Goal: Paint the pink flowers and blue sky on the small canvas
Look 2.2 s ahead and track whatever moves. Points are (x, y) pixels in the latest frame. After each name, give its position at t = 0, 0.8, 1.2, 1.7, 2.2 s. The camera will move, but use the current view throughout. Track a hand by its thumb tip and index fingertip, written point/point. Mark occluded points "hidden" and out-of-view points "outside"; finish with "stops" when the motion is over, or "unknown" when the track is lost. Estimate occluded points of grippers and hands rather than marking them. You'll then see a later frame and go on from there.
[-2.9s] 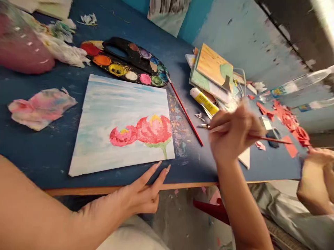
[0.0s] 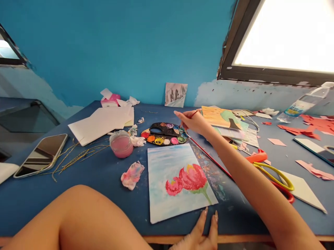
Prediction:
thin red paintbrush: (190, 118) (150, 123) (200, 134) (194, 137) (191, 135)
left hand: outside/(212, 240) outside/(207, 242) (196, 233)/(190, 208) (198, 249)/(209, 242) outside
right hand: (174, 113)/(183, 127) (147, 107)/(151, 126) (188, 123)/(193, 139) (180, 129)/(187, 143) (180, 126)/(186, 143)

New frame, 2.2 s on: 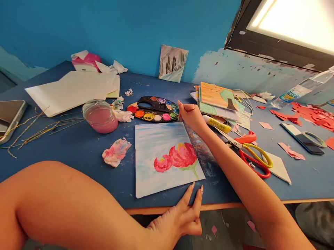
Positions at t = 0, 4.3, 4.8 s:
thin red paintbrush: (187, 111) (170, 175) (165, 179)
right hand: (175, 100)/(180, 120) (167, 184)/(173, 174) (158, 187)/(166, 185)

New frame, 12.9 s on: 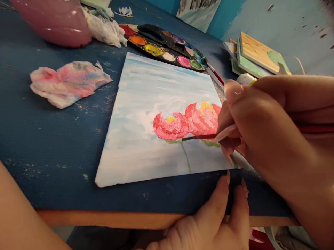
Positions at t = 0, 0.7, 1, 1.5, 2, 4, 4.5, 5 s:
left hand: (208, 201)/(215, 178) (201, 195)/(222, 189) (192, 190)/(211, 180) (206, 199)/(209, 166) (170, 167)/(191, 151) unknown

